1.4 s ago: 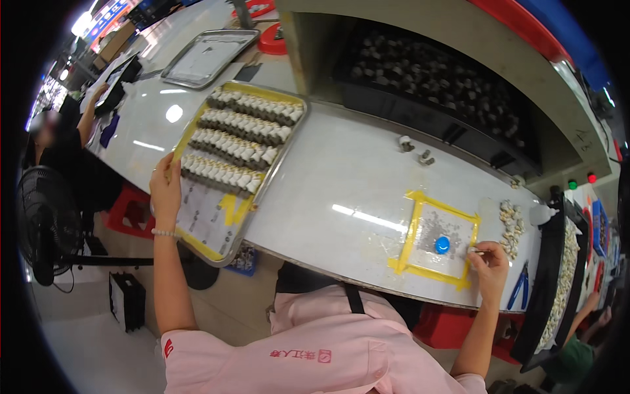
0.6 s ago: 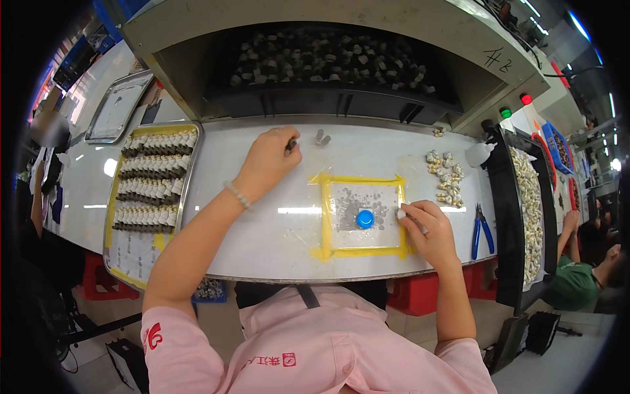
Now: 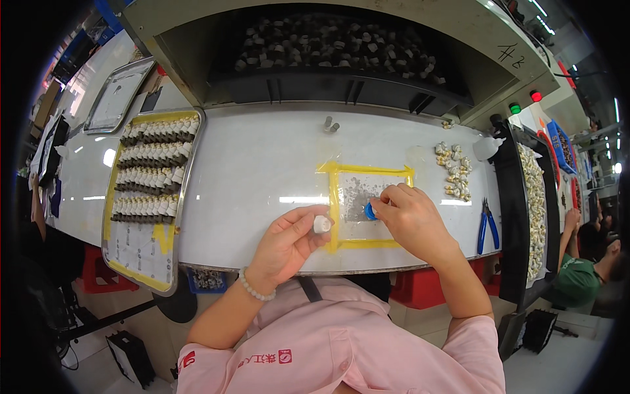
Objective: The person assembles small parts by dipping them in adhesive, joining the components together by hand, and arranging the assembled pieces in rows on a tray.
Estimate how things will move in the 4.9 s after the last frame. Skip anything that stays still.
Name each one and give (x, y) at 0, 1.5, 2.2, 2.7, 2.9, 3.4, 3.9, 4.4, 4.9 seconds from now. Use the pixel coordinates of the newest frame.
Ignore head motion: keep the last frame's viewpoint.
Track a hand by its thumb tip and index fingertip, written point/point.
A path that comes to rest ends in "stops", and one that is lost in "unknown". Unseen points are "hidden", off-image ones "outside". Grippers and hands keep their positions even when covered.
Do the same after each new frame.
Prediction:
white and gray figurine body: (321, 225) (318, 228) (104, 212) (114, 182) (111, 185) hidden hidden hidden hidden
small white and gold figurine head: (375, 207) (335, 227) (107, 202) (119, 171) (113, 174) hidden hidden hidden hidden
white and gray figurine body: (331, 125) (331, 125) (331, 125) (331, 125) (331, 125) (330, 127) (315, 200) (332, 219) (344, 225)
small white and gold figurine head: hidden hidden hidden hidden (443, 177) (410, 197) (407, 192) (379, 209) (374, 212)
left hand: (306, 218)/(324, 208) (310, 236)/(312, 221) (107, 217)/(101, 209) (116, 186)/(114, 176) (111, 187)/(107, 173) (332, 136)/(330, 117) (300, 189)/(321, 184) (321, 224)/(330, 208) (330, 229)/(336, 215)
right hand: (383, 215)/(377, 207) (419, 204)/(420, 192) (443, 176)/(451, 177) (450, 177)/(457, 171) (446, 183)/(448, 172) (413, 206)/(415, 194) (409, 201)/(410, 188) (384, 214)/(383, 205) (380, 221)/(376, 207)

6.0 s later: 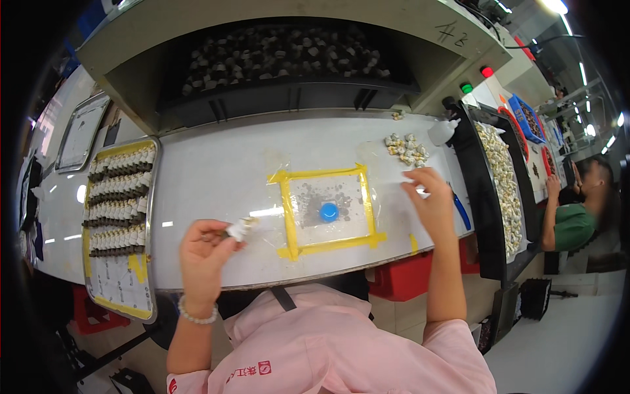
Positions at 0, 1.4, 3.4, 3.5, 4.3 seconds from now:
white and gray figurine body: (233, 231) (96, 245) hidden hidden hidden
small white and gold figurine head: (249, 223) (96, 232) hidden hidden hidden
left hand: (229, 240)/(225, 226) (106, 255)/(94, 238) (297, 72)/(285, 56) (299, 71)/(288, 55) (315, 75)/(313, 53)
right hand: (404, 186)/(407, 177) (405, 188)/(404, 177) (335, 72)/(341, 43) (334, 72)/(340, 42) (322, 77)/(328, 54)

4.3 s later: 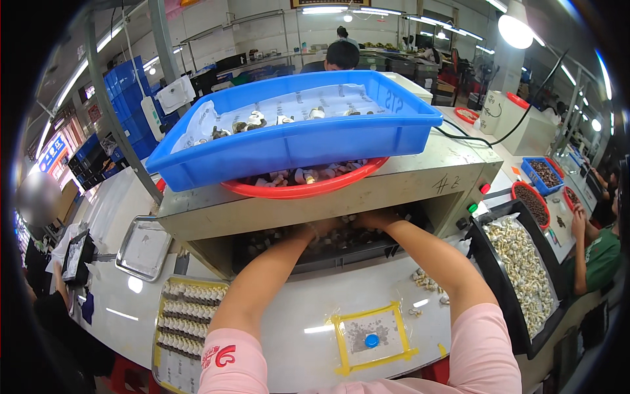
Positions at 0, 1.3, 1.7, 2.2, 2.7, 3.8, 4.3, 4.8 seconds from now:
handful of white and gray figurine bodies: (345, 223) (352, 228) (352, 227) (345, 223) (345, 215) (299, 309) (295, 319) (305, 317)
left hand: (347, 224)/(343, 203) (339, 248)/(344, 223) (338, 247)/(347, 219) (339, 243)/(340, 223) (340, 227)/(333, 212) (295, 323)/(292, 308) (298, 346)/(283, 318) (297, 357)/(288, 343)
right hand: (353, 228)/(354, 204) (355, 244)/(346, 220) (354, 242)/(342, 221) (351, 234)/(348, 214) (347, 221)/(356, 215) (307, 317)/(300, 302) (311, 319)/(293, 295) (437, 312)/(435, 298)

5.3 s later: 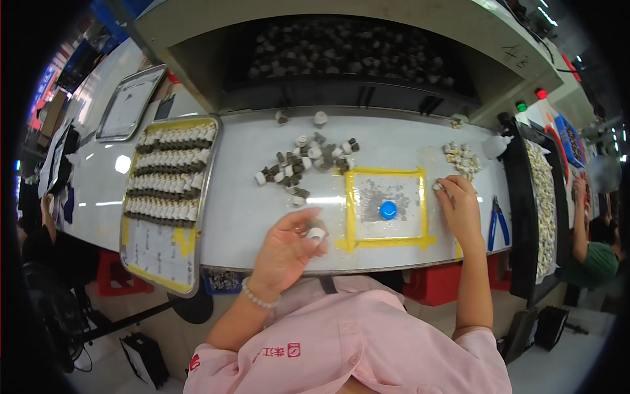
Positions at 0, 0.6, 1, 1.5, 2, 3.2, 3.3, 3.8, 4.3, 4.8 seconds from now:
small white and gold figurine head: (437, 186) (420, 209) (406, 209) (384, 207) (388, 207) (314, 227) (273, 219) (257, 209) stops
white and gray figurine body: (315, 233) (329, 230) (340, 230) (339, 235) (355, 228) (301, 234) (268, 230) (254, 225) stops
white and gray figurine body: (299, 196) (299, 196) (299, 196) (299, 196) (299, 196) (299, 196) (299, 196) (305, 207) (311, 218) (314, 220)
small white and gold figurine head: (469, 189) (469, 189) (469, 189) (469, 189) (469, 189) (466, 190) (466, 190) (428, 206) (387, 208) (391, 206)
left hand: (312, 242)/(314, 208) (318, 220)/(332, 222) (341, 233)/(355, 226) (326, 218)/(350, 225) (346, 228)/(359, 219) (299, 245)/(297, 230) (267, 244)/(264, 231) (294, 220)/(302, 200) (310, 231)/(312, 211) (312, 233)/(313, 214)
right hand: (441, 193)/(444, 180) (423, 216)/(424, 205) (408, 218)/(408, 204) (391, 216)/(386, 206) (394, 215)/(392, 202) (438, 206)/(442, 195) (465, 196)/(471, 186) (434, 210)/(433, 197) (394, 214)/(389, 205) (395, 213)/(392, 203)

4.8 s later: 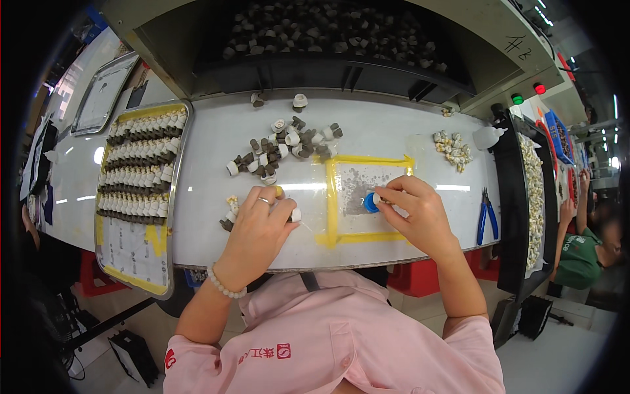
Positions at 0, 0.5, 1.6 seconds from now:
white and gray figurine body: (294, 214) (340, 232) (288, 240)
small white and gold figurine head: (378, 198) (371, 204) (294, 228)
left hand: (292, 227)/(293, 207) (332, 246)/(336, 222) (283, 254)/(283, 241)
right hand: (383, 206)/(380, 196) (378, 216)/(374, 200) (435, 170)/(437, 159)

